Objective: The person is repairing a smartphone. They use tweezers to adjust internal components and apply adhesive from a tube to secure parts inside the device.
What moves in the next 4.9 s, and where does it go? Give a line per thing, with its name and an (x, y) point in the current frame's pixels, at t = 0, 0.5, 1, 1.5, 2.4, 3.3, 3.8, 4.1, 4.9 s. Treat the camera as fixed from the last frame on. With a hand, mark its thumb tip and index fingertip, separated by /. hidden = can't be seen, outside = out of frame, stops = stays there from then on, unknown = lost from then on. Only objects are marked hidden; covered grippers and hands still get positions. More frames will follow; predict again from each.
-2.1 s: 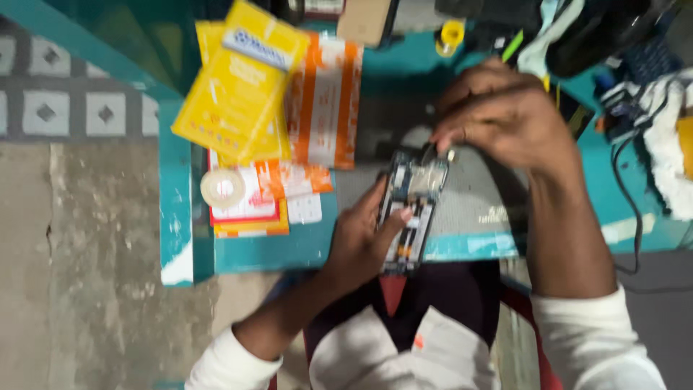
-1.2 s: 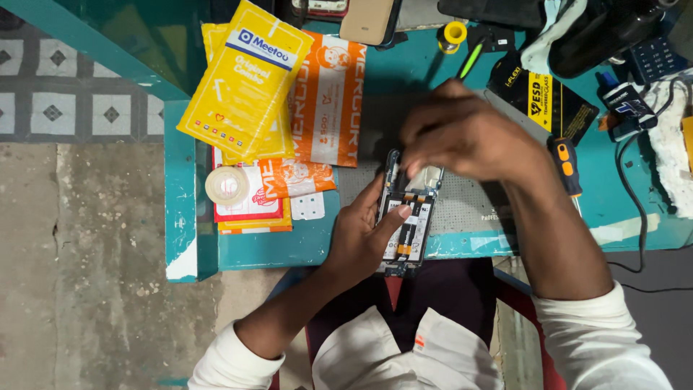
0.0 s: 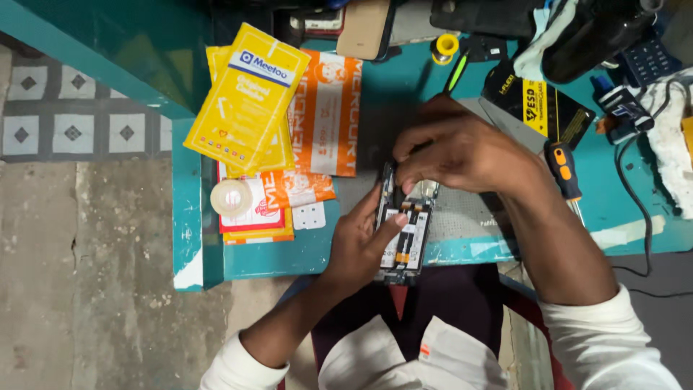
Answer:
black and green toothbrush: (456, 76) (496, 41) (496, 54) (478, 57) (459, 73) (463, 67) (474, 54) (456, 75) (500, 57)
right hand: (412, 169)/(407, 168) (425, 162)/(420, 144) (427, 159)/(421, 146) (414, 167)/(409, 161) (411, 179)/(409, 176) (409, 177)/(403, 173) (422, 161)/(409, 169) (419, 164)/(408, 174) (430, 156)/(427, 138)

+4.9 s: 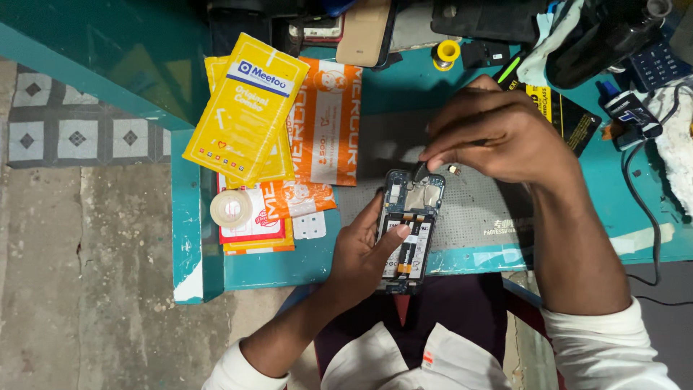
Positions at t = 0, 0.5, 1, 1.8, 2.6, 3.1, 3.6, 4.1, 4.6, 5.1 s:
black and green toothbrush: (507, 70) (474, 78) (466, 77) (474, 77) (477, 75) (472, 77) (471, 81) (475, 76) (467, 84) (462, 93)
right hand: (434, 169)/(431, 152) (424, 185)/(411, 182) (426, 182)/(409, 181) (423, 186)/(414, 184) (427, 184)/(416, 183) (425, 188)/(411, 186) (418, 191)/(411, 192) (424, 191)/(413, 185) (424, 194)/(414, 186) (433, 198)/(414, 198)

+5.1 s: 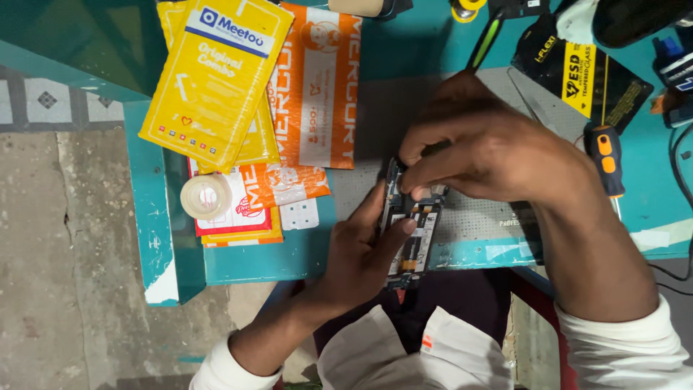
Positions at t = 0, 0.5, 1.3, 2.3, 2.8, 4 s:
black and green toothbrush: (484, 47) (499, 28) (508, 7) outside (538, 1) (480, 24)
left hand: (409, 219)/(397, 168) (411, 211)/(409, 167) (421, 191)/(416, 158) (421, 194)/(413, 156) (419, 194)/(413, 160) (421, 198)/(411, 153)
right hand: (437, 186)/(413, 190) (431, 170)/(415, 172) (431, 150)/(422, 145) (452, 131)/(444, 120) (444, 137)/(437, 134) (433, 159)/(424, 154)

